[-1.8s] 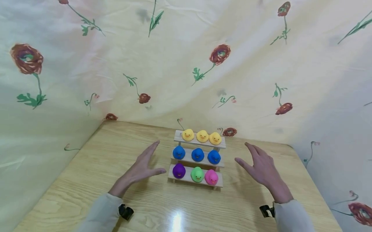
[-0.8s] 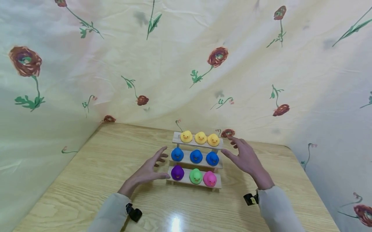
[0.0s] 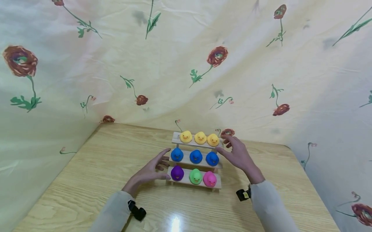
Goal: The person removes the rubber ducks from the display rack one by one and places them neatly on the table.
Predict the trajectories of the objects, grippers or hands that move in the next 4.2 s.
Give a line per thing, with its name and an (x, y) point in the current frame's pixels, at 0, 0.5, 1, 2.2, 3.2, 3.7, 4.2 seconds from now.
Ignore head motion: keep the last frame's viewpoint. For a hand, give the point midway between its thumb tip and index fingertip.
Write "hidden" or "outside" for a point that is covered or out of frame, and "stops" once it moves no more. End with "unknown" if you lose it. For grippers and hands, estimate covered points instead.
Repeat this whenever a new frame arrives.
yellow rubber duck: (213, 140) (213, 140) (213, 140) (215, 138) (228, 141) (231, 145) (231, 150)
right hand: (224, 142) (223, 141) (221, 139) (221, 139) (235, 141) (238, 145) (237, 151)

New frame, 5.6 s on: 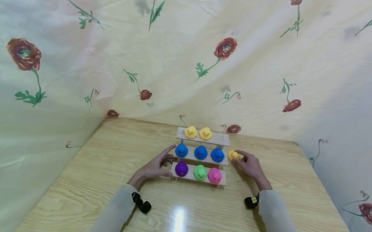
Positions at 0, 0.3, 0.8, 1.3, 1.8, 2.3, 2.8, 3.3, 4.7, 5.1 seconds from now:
right hand: (240, 156) (240, 155) (242, 153) (244, 146) (243, 138) (237, 135) (229, 131) (224, 130) (210, 134) (211, 134)

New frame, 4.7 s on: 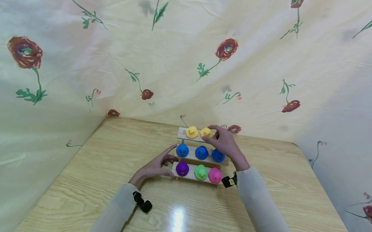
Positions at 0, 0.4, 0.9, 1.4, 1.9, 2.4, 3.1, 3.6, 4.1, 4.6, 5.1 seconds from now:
yellow rubber duck: (206, 133) (206, 134) (208, 134) (218, 136) (230, 137) (240, 140) (246, 148) (247, 153) (246, 157) stops
right hand: (211, 133) (212, 133) (215, 133) (224, 136) (237, 136) (247, 140) (253, 147) (254, 152) (253, 157) stops

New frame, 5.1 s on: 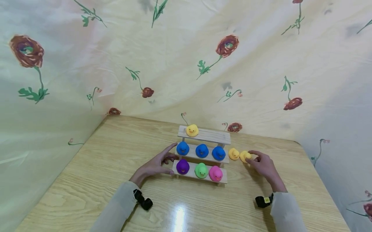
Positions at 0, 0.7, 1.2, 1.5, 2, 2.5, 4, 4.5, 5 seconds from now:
right hand: (253, 155) (254, 147) (250, 140) (245, 135) (233, 129) (220, 125) (196, 130) (197, 129) (201, 129)

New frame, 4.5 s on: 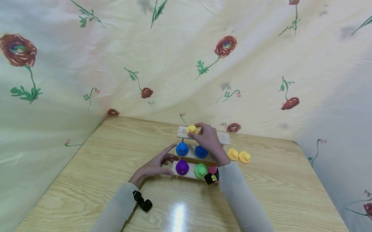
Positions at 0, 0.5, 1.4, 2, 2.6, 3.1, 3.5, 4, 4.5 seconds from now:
yellow rubber duck: (192, 130) (195, 129) (215, 130) (227, 131) (235, 134) (242, 138) (248, 141) (255, 146) (259, 149)
right hand: (197, 129) (201, 129) (222, 130) (233, 131) (241, 134) (249, 138) (255, 140) (261, 145) (265, 149)

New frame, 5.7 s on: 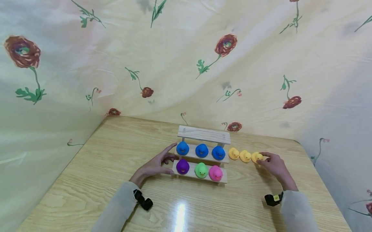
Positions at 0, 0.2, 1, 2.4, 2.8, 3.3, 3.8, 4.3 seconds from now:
right hand: (264, 158) (264, 158) (265, 154) (250, 143) (238, 147) (231, 147) (225, 150) (225, 151)

